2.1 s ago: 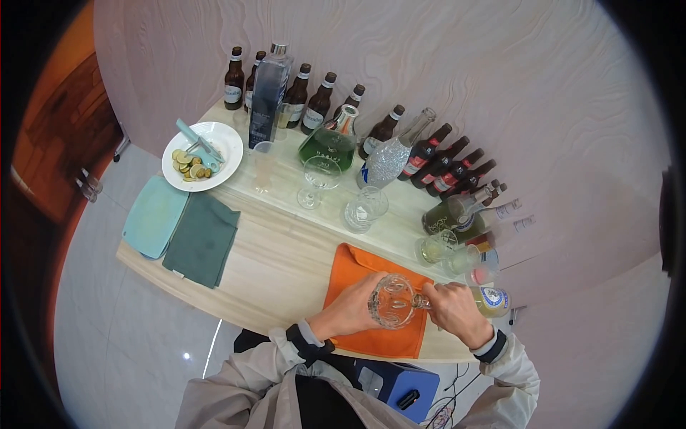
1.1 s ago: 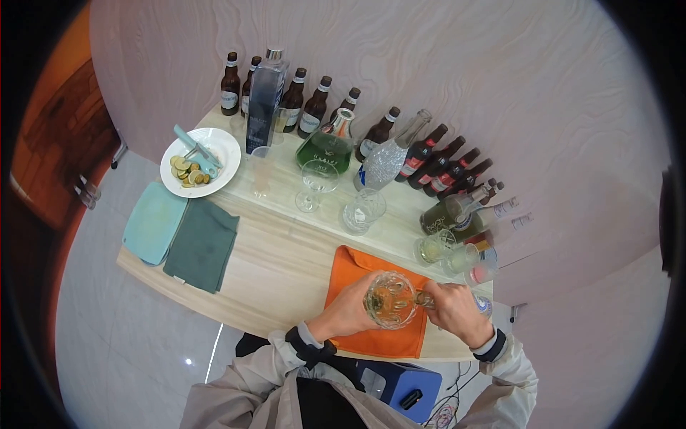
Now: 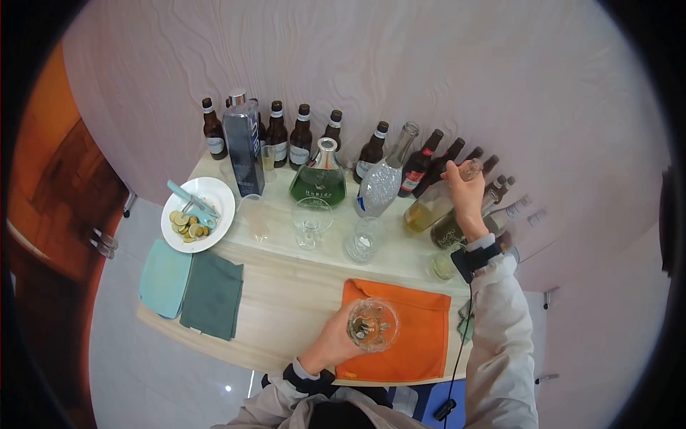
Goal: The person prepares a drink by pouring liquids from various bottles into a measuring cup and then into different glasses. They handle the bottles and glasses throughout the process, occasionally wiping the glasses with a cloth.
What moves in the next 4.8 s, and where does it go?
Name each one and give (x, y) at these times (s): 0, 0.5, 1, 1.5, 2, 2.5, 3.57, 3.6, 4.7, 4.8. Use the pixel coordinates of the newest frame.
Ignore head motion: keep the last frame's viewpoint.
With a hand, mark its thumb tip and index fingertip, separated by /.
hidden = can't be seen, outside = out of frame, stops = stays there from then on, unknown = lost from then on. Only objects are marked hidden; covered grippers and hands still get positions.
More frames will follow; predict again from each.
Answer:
ribbed glass goblet with dark base: (371, 325) (371, 319) (379, 321) (400, 284) (414, 248) stops
clear cut-glass tumbler: (364, 240) (364, 240) (364, 240) (364, 240) (364, 240) (370, 235) (358, 325) (357, 325) (398, 339) (398, 339)
textured clear bottle with blue label: (382, 182) (382, 182) (382, 182) (382, 182) (382, 182) (382, 182) (380, 180) (382, 177) (492, 326) (494, 326)
left hand: (384, 348)/(375, 304) (386, 338)/(375, 296) (394, 340)/(380, 297) (380, 331)/(363, 292) (354, 303)/(338, 268) (381, 254)/(361, 218) (366, 346)/(355, 304) (366, 346)/(355, 304) (398, 362)/(399, 313) (398, 363)/(399, 313)
right hand: (449, 161)/(456, 170) (434, 165)/(448, 173) (382, 346)/(396, 286) (397, 300)/(411, 252) (408, 257)/(426, 222) (433, 330)/(433, 322) (400, 126)/(397, 138) (406, 123)/(403, 136) (436, 338)/(439, 333) (437, 339)/(440, 334)

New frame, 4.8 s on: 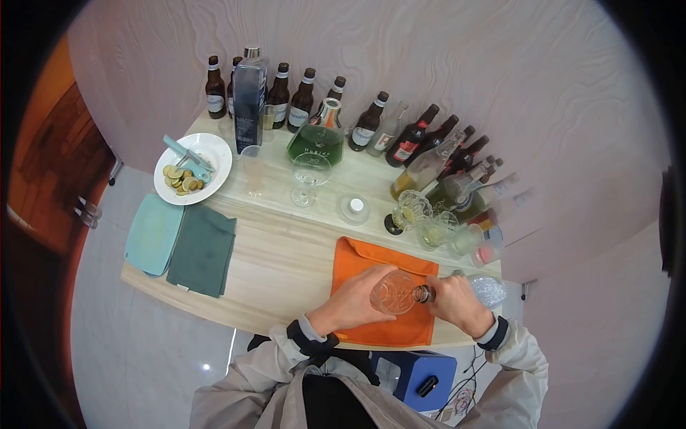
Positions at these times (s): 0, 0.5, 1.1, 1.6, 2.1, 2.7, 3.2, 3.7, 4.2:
textured clear bottle with blue label: (482, 292) (488, 291) (496, 295) (499, 294) stops

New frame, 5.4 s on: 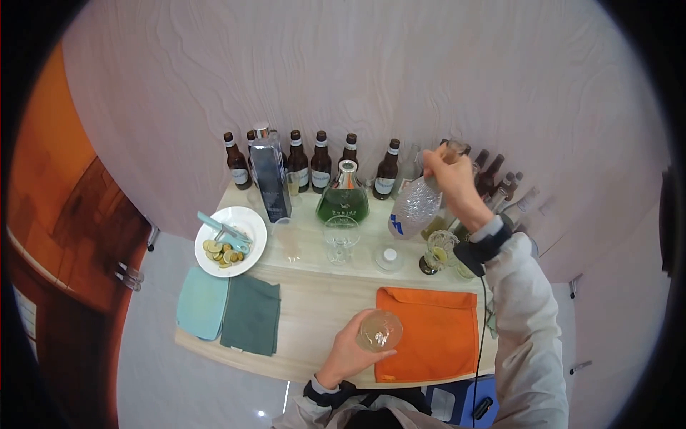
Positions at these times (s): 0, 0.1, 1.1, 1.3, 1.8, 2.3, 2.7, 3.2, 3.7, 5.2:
clear cut-glass tumbler: (379, 331) (379, 332) (383, 255) (385, 250) (391, 253) stops
stemmed cocktail glass: (341, 238) (341, 238) (341, 238) (341, 238) (341, 238) (339, 235) (338, 255) (338, 269) (335, 278) (443, 334)
wide decanter of green liquid: (343, 198) (343, 198) (343, 198) (343, 198) (343, 198) (343, 198) (343, 198) (341, 203) (330, 204) (511, 319)
left hand: (393, 351)/(376, 311) (393, 351)/(376, 310) (399, 269)/(381, 241) (402, 262)/(384, 235) (404, 267)/(383, 240) (347, 248)/(318, 223) (352, 259)/(329, 234) (357, 276)/(332, 247) (358, 289)/(332, 254) (448, 348)/(442, 315)
right hand: (424, 153)/(429, 165) (416, 154)/(420, 166) (461, 240)/(473, 210) (485, 328)/(491, 312) (477, 353)/(475, 348) (460, 350)/(469, 365) (435, 301)/(446, 290) (329, 178)/(339, 180) (322, 169)/(327, 172) (472, 334)/(479, 328)

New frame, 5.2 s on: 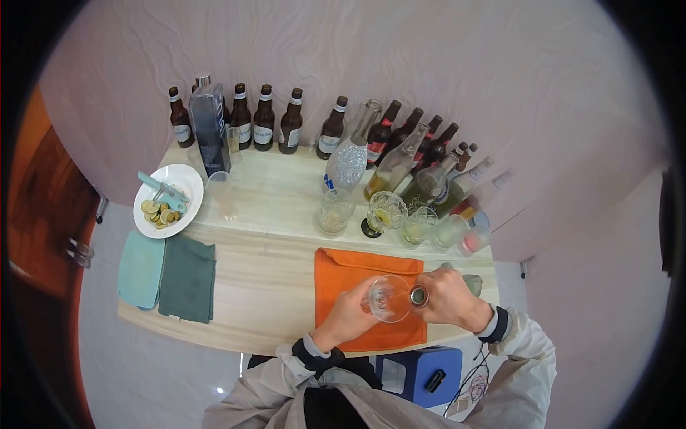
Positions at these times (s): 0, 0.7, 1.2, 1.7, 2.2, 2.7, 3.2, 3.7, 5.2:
stemmed cocktail glass: (387, 299) (381, 299) (382, 300) (378, 298) (356, 293) (260, 281) (257, 270) (255, 260) (290, 199)
wide decanter of green liquid: (461, 287) (465, 285) (469, 286) (462, 286) (416, 309) (333, 216) (282, 163) (284, 166) (289, 163)
left hand: (392, 315)/(384, 279) (387, 313)/(380, 279) (388, 314)/(380, 279) (386, 313)/(379, 279) (368, 311)/(357, 268) (279, 295)/(256, 262) (277, 285)/(256, 250) (276, 277)/(256, 243) (227, 222)/(202, 207)
right hand: (418, 301)/(426, 294) (409, 302)/(420, 295) (410, 303)/(421, 296) (410, 303)/(421, 294) (404, 304)/(414, 295) (347, 163)/(351, 160) (276, 126)/(283, 131) (281, 127)/(290, 134) (429, 310)/(430, 321)

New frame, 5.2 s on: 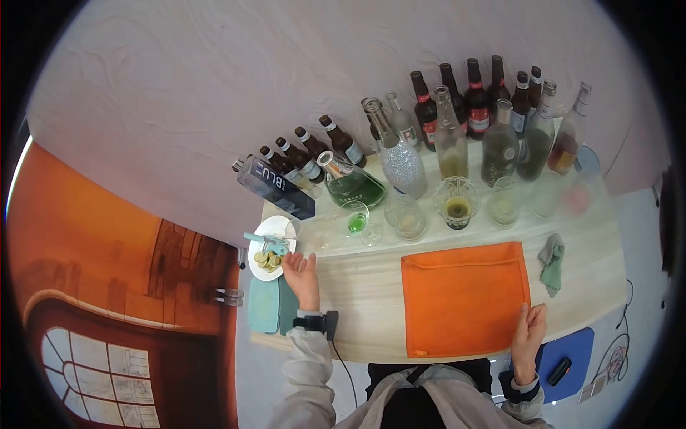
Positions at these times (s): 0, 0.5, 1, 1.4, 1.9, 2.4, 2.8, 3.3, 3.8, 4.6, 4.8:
clear plastic champagne flute: (300, 238) (300, 237) (299, 238) (299, 238) (283, 247) (310, 284) (365, 290) (385, 293) (385, 294) (398, 301) (402, 300)
clear bottle of red liquid: (568, 139) (568, 139) (568, 139) (568, 139) (568, 139) (568, 139) (567, 140) (604, 122) (503, 264) (478, 269) (478, 269)
left hand: (315, 255)/(293, 249) (310, 238)/(296, 228) (311, 237)/(297, 226) (313, 238)/(300, 227) (295, 244)/(279, 236) (327, 284)/(307, 271) (385, 299)/(371, 280) (404, 302)/(393, 285) (407, 300)/(396, 283) (414, 308)/(407, 294) (417, 310)/(409, 292)
right hand: (524, 307)/(526, 321) (535, 321)/(537, 297) (579, 204)/(603, 187) (574, 195)/(594, 183) (572, 195)/(593, 182) (585, 181)/(613, 167) (564, 92)/(568, 100) unknown

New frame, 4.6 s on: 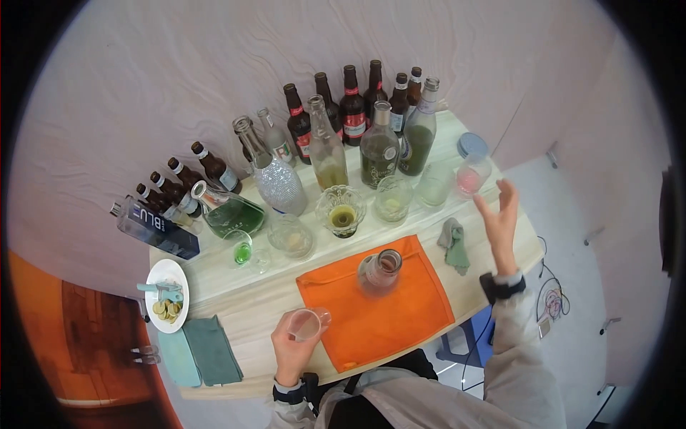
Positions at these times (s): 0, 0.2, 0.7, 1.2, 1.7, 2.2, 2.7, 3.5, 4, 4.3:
clear plastic champagne flute: (307, 324) (310, 323) (314, 323) (334, 332) (339, 336) (336, 336) stops
frosted textured glass tumbler: (472, 176) (471, 178) (491, 192) (419, 330) (369, 340) (351, 337) (343, 338) (322, 341) (359, 340) (427, 300)
left hand: (325, 326)/(313, 315) (329, 327)/(315, 312) (334, 331)/(323, 314) (340, 344)/(335, 322) (340, 344)/(333, 322) (336, 345)/(329, 322) stops
right hand: (473, 200)/(503, 178) (466, 183)/(490, 166) (479, 203)/(500, 179) (410, 350)/(425, 310) (374, 354)/(366, 322) (371, 353)/(342, 321) (362, 353)/(324, 324) (348, 356)/(301, 343) (379, 353)/(349, 327) (412, 317)/(437, 279)

